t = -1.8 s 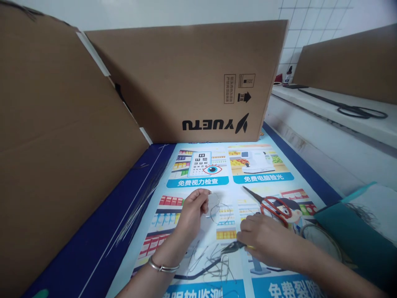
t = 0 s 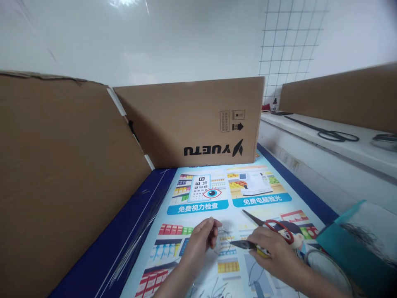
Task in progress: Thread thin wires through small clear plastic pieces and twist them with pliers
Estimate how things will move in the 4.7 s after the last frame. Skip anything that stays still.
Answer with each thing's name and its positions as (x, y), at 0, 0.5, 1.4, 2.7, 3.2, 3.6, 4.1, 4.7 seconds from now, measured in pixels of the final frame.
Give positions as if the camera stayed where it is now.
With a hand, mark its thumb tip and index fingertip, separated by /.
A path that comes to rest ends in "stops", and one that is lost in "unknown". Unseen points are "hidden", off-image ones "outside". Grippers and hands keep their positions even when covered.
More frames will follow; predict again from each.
yellow-handled needle-nose pliers: (247, 245) (248, 248) (251, 250) (240, 250) (240, 250) (247, 240) (250, 237) (250, 238)
thin wire ring: (223, 235) (226, 241) (230, 245) (226, 243) (228, 244) (229, 244) stops
left hand: (213, 218)/(220, 226) (220, 223)/(230, 234) (225, 229)/(231, 247) (219, 223)/(227, 233) (220, 225)/(227, 234) (222, 225)/(229, 236) (230, 235)/(231, 243) (231, 235)/(230, 242)
right hand: (256, 250)/(248, 244) (256, 256)/(248, 253) (256, 261)/(250, 259) (256, 254)/(244, 244) (255, 253)/(243, 244) (254, 243)/(247, 236) stops

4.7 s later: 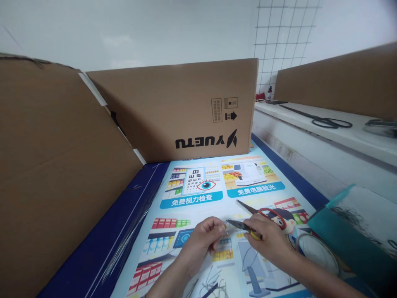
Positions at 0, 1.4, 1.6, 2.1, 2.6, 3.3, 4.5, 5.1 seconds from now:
right hand: (250, 233)/(243, 226) (251, 237)/(244, 235) (251, 237)/(248, 238) (251, 235)/(247, 234) (252, 235)/(246, 234) (249, 237)/(244, 229) stops

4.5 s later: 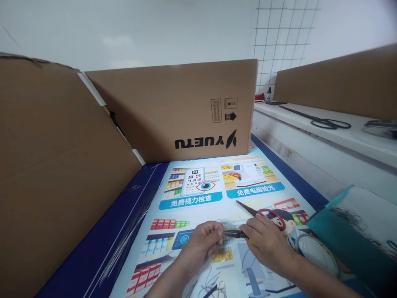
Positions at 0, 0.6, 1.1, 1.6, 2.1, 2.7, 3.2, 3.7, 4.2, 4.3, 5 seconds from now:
left hand: (224, 229)/(223, 236) (223, 229)/(222, 235) (224, 228)/(223, 236) (224, 226)/(223, 233) (222, 223)/(223, 232) (222, 223)/(223, 233) (220, 222)/(223, 231) (221, 224)/(224, 234) (226, 227)/(227, 237) (225, 227)/(227, 238) (222, 224)/(224, 233)
right hand: (251, 235)/(240, 230) (250, 233)/(241, 229) (249, 235)/(242, 230) (248, 235)/(241, 229) (249, 234)/(241, 227) (249, 234)/(241, 227) (249, 234)/(241, 226) (249, 234)/(241, 226) (246, 239)/(244, 242) (246, 240)/(243, 242) (250, 236)/(242, 228)

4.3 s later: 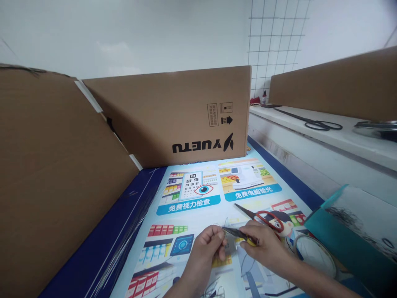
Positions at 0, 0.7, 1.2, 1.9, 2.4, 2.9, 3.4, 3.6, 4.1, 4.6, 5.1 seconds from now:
yellow-handled needle-nose pliers: (240, 235) (238, 234) (238, 234) (238, 234) (240, 235) (240, 241) (243, 230) (241, 240) (237, 249) stops
thin wire ring: (225, 243) (224, 241) (224, 241) (223, 242) (223, 244) (222, 256) (220, 252) (222, 252) (224, 260) (225, 261) (228, 261)
left hand: (223, 230)/(225, 241) (220, 228)/(222, 237) (221, 230)/(222, 237) (221, 231)/(222, 238) (221, 230)/(222, 237) (226, 240)/(224, 247) (223, 235)/(222, 243) (224, 234)/(223, 245) (228, 238)/(227, 248) stops
right hand: (244, 243)/(241, 245) (248, 238)/(240, 230) (248, 237)/(239, 230) (249, 237)/(239, 231) (247, 241)/(240, 235) (250, 252)/(241, 251) (247, 239)/(242, 234) (247, 244)/(237, 236) (248, 252)/(236, 246) (248, 255)/(236, 249) (247, 256)/(237, 251)

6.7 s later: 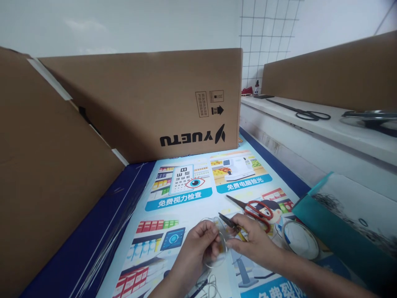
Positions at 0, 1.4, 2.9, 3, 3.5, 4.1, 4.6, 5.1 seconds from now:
thin wire ring: (215, 248) (216, 250) (220, 252) (220, 251) (223, 258) (222, 259) (212, 242) (209, 239)
left hand: (218, 225)/(217, 238) (219, 227)/(217, 238) (221, 227)/(222, 241) (220, 227)/(223, 241) (225, 234)/(223, 241) (226, 234)/(225, 243) (214, 222)/(212, 232) (212, 221)/(210, 228)
right hand: (229, 243)/(232, 232) (228, 240)/(232, 229) (229, 237)/(230, 237) (229, 237)/(230, 237) (230, 235)/(232, 235) (229, 236)/(232, 235) (234, 235)/(236, 235) (234, 237)/(231, 234)

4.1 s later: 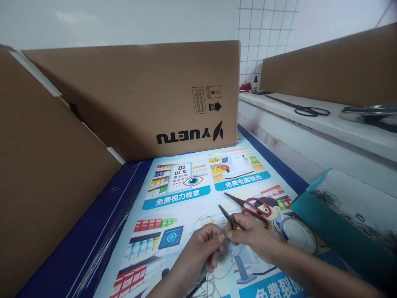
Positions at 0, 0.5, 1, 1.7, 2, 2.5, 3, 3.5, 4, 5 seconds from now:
yellow-handled needle-nose pliers: (232, 222) (231, 224) (228, 229) (228, 228) (229, 226) (229, 228) (229, 229) (229, 229) (231, 223) (219, 264)
thin wire ring: (220, 257) (210, 240) (207, 237) (207, 237) (208, 236) (208, 237) (208, 238) (208, 238) (207, 240) (193, 223)
left hand: (224, 232)/(223, 241) (212, 220)/(210, 231) (210, 219)/(208, 226) (210, 219)/(207, 225) (211, 221)/(208, 226) (210, 219)/(207, 226) (209, 218)/(209, 227) (209, 220)/(210, 228) (208, 217)/(209, 227) (188, 209)/(189, 211)
right hand: (227, 234)/(230, 233) (232, 233)/(235, 232) (232, 235)/(230, 232) (232, 234)/(229, 232) (232, 233)/(229, 232) (231, 235)/(231, 234) (232, 235)/(229, 232) (233, 234)/(231, 234) (232, 231)/(236, 233) (234, 260)/(230, 262)

